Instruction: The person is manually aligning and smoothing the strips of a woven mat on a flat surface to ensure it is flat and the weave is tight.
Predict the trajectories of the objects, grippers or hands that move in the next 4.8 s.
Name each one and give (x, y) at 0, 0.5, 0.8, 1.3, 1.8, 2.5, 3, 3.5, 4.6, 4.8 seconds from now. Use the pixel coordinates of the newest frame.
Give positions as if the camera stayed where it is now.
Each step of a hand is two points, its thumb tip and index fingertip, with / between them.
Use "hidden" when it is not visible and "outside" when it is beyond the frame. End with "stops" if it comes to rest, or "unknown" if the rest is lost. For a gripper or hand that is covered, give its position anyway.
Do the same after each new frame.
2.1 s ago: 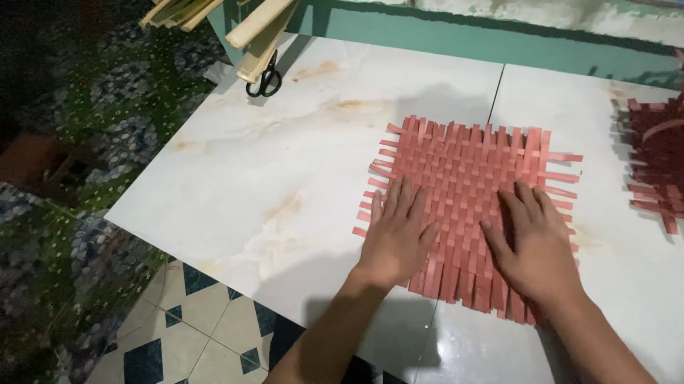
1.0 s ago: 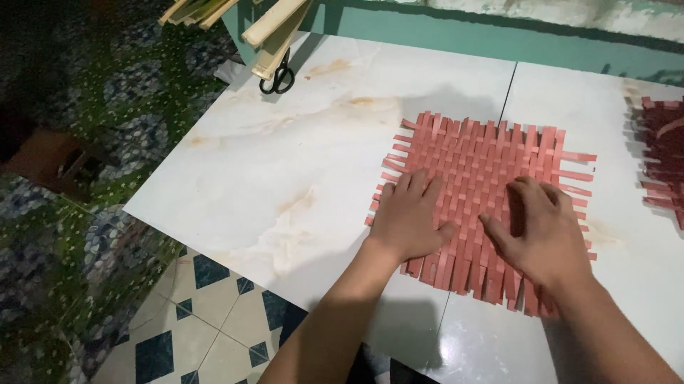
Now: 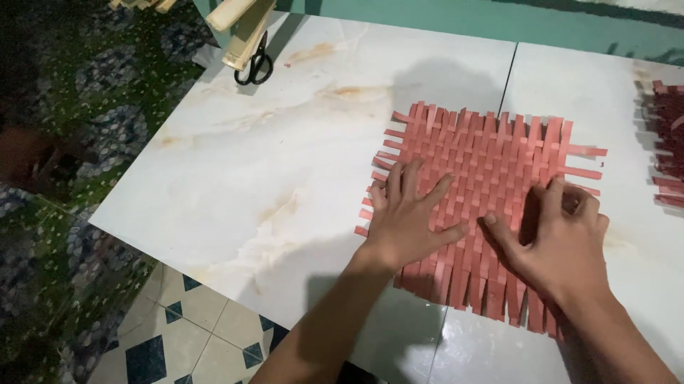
left hand: (470, 225)/(451, 175) (452, 211)/(416, 150) (403, 196)/(378, 143) (432, 205)/(396, 143) (430, 183)/(390, 130) (413, 150)/(398, 115) (404, 149)/(388, 116) (399, 155)/(383, 115) (405, 137)/(401, 120) (412, 148)/(403, 124)
right hand: (488, 216)/(554, 176) (576, 205)/(613, 183) (596, 223)/(615, 184) (589, 221)/(604, 183) (585, 216)/(600, 186) (595, 221)/(604, 187) (584, 213)/(598, 186) (586, 212)/(591, 193) (596, 213)/(596, 187) (593, 212)/(592, 185)

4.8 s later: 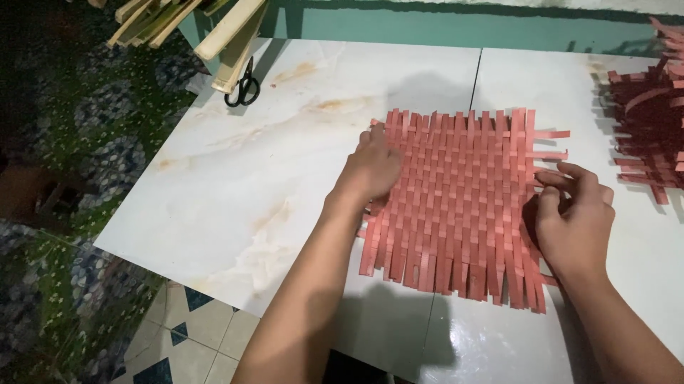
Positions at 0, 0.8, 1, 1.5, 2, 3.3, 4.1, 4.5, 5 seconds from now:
red woven paper mat: (454, 202) (452, 196) (452, 198) (453, 197) (458, 209) (457, 205) (456, 212) (456, 217) (451, 219)
left hand: (388, 149)/(380, 128) (383, 129)/(377, 125) (382, 140)/(369, 124) (386, 128)/(372, 112) (390, 169)/(394, 152) (399, 212)/(400, 186) (375, 212)/(365, 163) (368, 206)/(366, 168) (359, 207)/(371, 173)
right hand: (557, 193)/(555, 169) (549, 184)/(556, 170) (543, 188)/(549, 173) (554, 182)/(560, 170) (548, 190)/(561, 170) (562, 220)/(556, 199) (555, 222)/(556, 200) (557, 221)/(551, 203) (553, 224)/(542, 205)

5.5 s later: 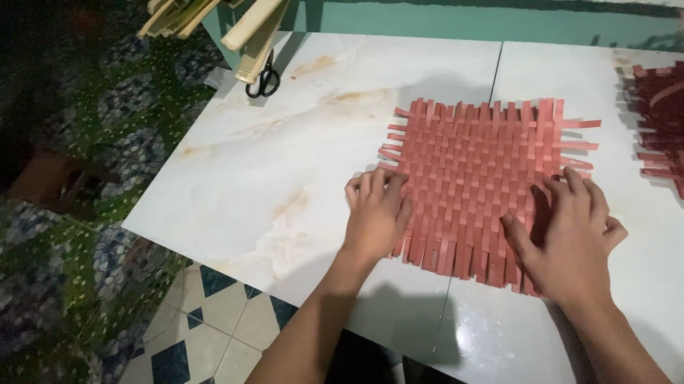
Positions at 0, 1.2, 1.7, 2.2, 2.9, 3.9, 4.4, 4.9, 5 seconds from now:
red woven paper mat: (480, 189) (453, 167) (453, 167) (453, 167) (453, 167) (463, 178) (470, 182) (474, 188) (474, 185)
left hand: (406, 197)/(405, 181) (409, 205)/(416, 183) (399, 192)/(402, 177) (412, 198)/(414, 184) (405, 192)/(412, 181) (392, 190)/(408, 178) (355, 184)/(374, 161) (365, 226)/(382, 185) (370, 221)/(385, 190)
right hand: (509, 216)/(542, 186) (513, 219)/(523, 197) unknown

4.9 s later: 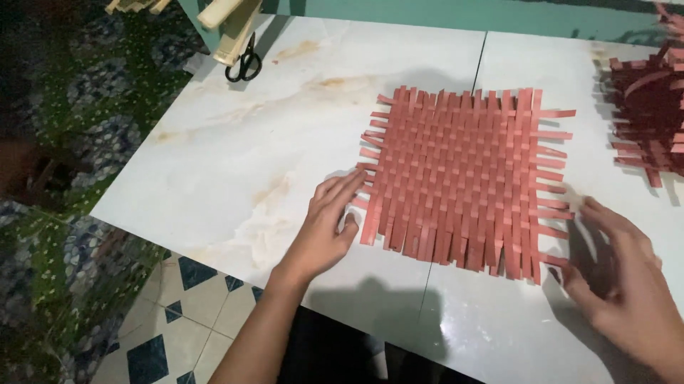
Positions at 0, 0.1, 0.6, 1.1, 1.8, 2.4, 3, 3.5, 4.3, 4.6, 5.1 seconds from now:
left hand: (348, 216)/(366, 174) (354, 211)/(369, 180) (362, 205)/(374, 193) (434, 233)/(432, 212) (426, 218)/(436, 210) (405, 217)/(434, 202) (397, 214)/(435, 201) (395, 212)/(434, 203) (368, 196)/(389, 186) (378, 206)/(388, 193) (374, 205)/(387, 192)
right hand: (567, 273)/(582, 209) (555, 267)/(558, 201) (550, 255)/(544, 208) (486, 241)/(487, 218) (492, 230)/(489, 213) (512, 241)/(485, 212) (517, 244)/(482, 214) (528, 242)/(488, 211) (536, 246)/(522, 219) stops

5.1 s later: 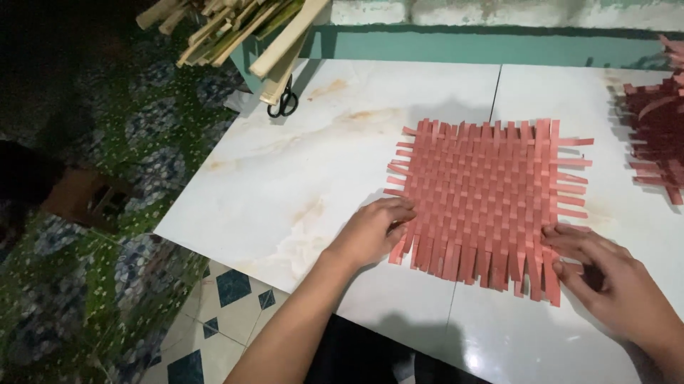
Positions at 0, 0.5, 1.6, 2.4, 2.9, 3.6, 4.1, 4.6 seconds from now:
left hand: (403, 227)/(414, 215) (401, 227)/(414, 216) (397, 229)/(418, 215) (419, 233)/(421, 218) (425, 240)/(421, 218) (427, 248)/(420, 219) (431, 253)/(422, 219) (425, 247)/(422, 221)
right hand: (562, 267)/(544, 243) (560, 265)/(546, 241) (565, 257)/(546, 239) (559, 255)/(550, 240) (544, 265)/(549, 230) (552, 269)/(546, 232) (522, 287)/(543, 232) (522, 284)/(541, 234)

